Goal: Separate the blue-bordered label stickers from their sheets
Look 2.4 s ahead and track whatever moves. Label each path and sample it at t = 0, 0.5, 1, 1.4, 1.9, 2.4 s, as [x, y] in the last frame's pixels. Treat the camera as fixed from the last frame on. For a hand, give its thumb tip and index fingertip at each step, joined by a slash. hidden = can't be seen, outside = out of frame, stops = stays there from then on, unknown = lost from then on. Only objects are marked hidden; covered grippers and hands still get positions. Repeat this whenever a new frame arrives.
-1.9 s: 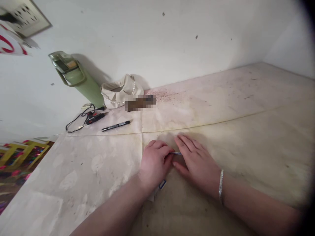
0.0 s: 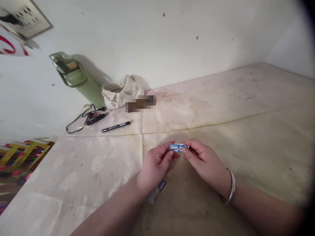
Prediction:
stack of blue-bordered label sheets: [179, 147] [178, 152] [178, 153] stops
left hand: [173, 152]/[177, 145] [175, 158]/[174, 142] [180, 160]/[175, 144] [175, 152]/[174, 156] [175, 153]/[177, 154] [177, 154]/[175, 156]
right hand: [183, 148]/[180, 152] [180, 150]/[181, 158] [180, 150]/[181, 159] [178, 153]/[176, 153] [179, 159]/[173, 150] [187, 145]/[182, 154]

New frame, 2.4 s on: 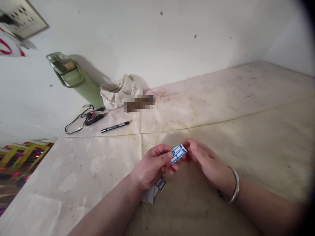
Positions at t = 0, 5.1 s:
right hand: [185, 145]/[181, 153] [180, 151]/[182, 159]

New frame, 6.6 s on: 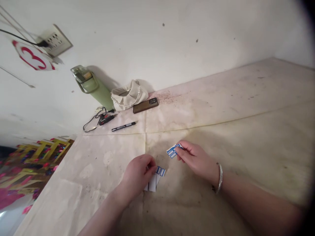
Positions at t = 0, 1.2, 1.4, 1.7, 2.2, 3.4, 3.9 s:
blue-bordered label sheet: [160, 171] [174, 153] [174, 153] [175, 153] [172, 150] hidden hidden
left hand: [154, 167]/[154, 170] [164, 154]/[161, 147] [165, 153]/[165, 149] [167, 153]/[170, 149] [164, 152]/[166, 152] [168, 154]/[170, 154] [168, 155]/[170, 156]
right hand: [175, 148]/[179, 157] [176, 147]/[177, 155] [175, 148]/[176, 158] [175, 147]/[176, 158] [176, 150]/[173, 152] [179, 151]/[173, 145] [176, 162]/[175, 144]

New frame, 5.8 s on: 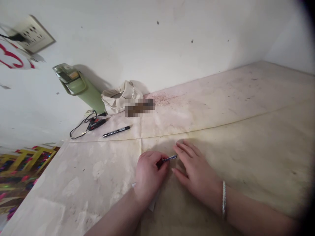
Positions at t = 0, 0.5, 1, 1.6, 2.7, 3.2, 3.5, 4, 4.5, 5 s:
stack of blue-bordered label sheets: [170, 159] [172, 158] [171, 163] [173, 166] [163, 152] [153, 144] [149, 142] [150, 143] [151, 143] [159, 150]
blue-bordered label sheet: hidden hidden [171, 163] [173, 166] [163, 152] [153, 144] [149, 142] [150, 143] [151, 143] hidden
blue-bordered label sheet: hidden hidden hidden hidden [152, 200] [152, 200] [150, 197] [147, 191] [143, 185] [164, 157]
left hand: [165, 162]/[169, 161] [168, 161]/[169, 161] [169, 162]/[170, 162] [170, 166]/[174, 167] [162, 154]/[160, 156] [152, 146]/[151, 149] [147, 144]/[146, 146] [149, 145]/[148, 147] [149, 145]/[148, 146] [159, 150]/[158, 152]
right hand: [176, 165]/[174, 147] [176, 158]/[176, 162] [173, 173]/[165, 155] [173, 174]/[165, 161] [174, 163]/[172, 166] [158, 198]/[153, 186] [146, 207]/[144, 191] [143, 195]/[146, 197] [151, 182]/[152, 188] [170, 156]/[172, 158]

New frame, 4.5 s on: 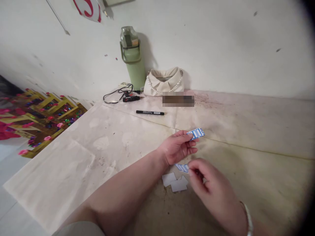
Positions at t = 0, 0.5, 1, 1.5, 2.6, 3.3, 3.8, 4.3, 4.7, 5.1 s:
stack of blue-bordered label sheets: [195, 134] [205, 144] [210, 152] [211, 151] [208, 150] [207, 150] [209, 152] [210, 152] [210, 154] [216, 153]
blue-bordered label sheet: [183, 168] [211, 152] stops
left hand: [194, 135]/[190, 136] [208, 145]/[200, 146] [213, 155]/[206, 154] [209, 153]/[211, 155] [210, 148]/[210, 148] [209, 148]/[209, 149] [212, 151]/[210, 150] [207, 151]/[207, 153] [200, 153]/[209, 154] [202, 152]/[213, 153]
right hand: [190, 169]/[188, 174] [218, 155]/[216, 157] [218, 152]/[215, 158] [219, 152]/[215, 158] [215, 151]/[215, 158] [215, 152]/[216, 160] [212, 152]/[209, 153] [212, 154]/[210, 155] [213, 157]/[212, 156] [224, 154]/[215, 148]

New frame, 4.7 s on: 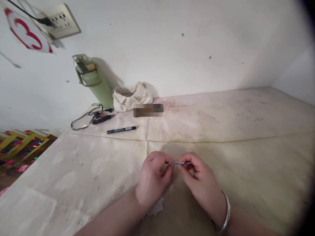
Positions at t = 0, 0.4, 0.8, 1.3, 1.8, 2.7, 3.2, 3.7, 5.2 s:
stack of blue-bordered label sheets: [177, 164] [179, 163] [176, 163] [175, 158] [161, 146] [168, 152] [173, 160] [175, 162] [176, 164]
blue-bordered label sheet: [177, 162] [177, 163] [176, 163] [176, 158] [161, 146] [168, 152] hidden hidden hidden
blue-bordered label sheet: [157, 208] [157, 208] [157, 208] [157, 208] [157, 208] [171, 176] [177, 166] stops
left hand: [168, 166]/[175, 165] [168, 165]/[176, 164] [170, 165]/[173, 165] [173, 160]/[172, 161] [160, 150]/[159, 150] [167, 154]/[165, 155] [175, 163]/[174, 163] [177, 165]/[178, 167] [175, 161]/[180, 168]
right hand: [180, 166]/[179, 166] [186, 161]/[180, 156] [179, 166]/[177, 163] [182, 161]/[183, 158] [160, 214]/[154, 204] [177, 173]/[174, 177] [184, 163]/[181, 165] stops

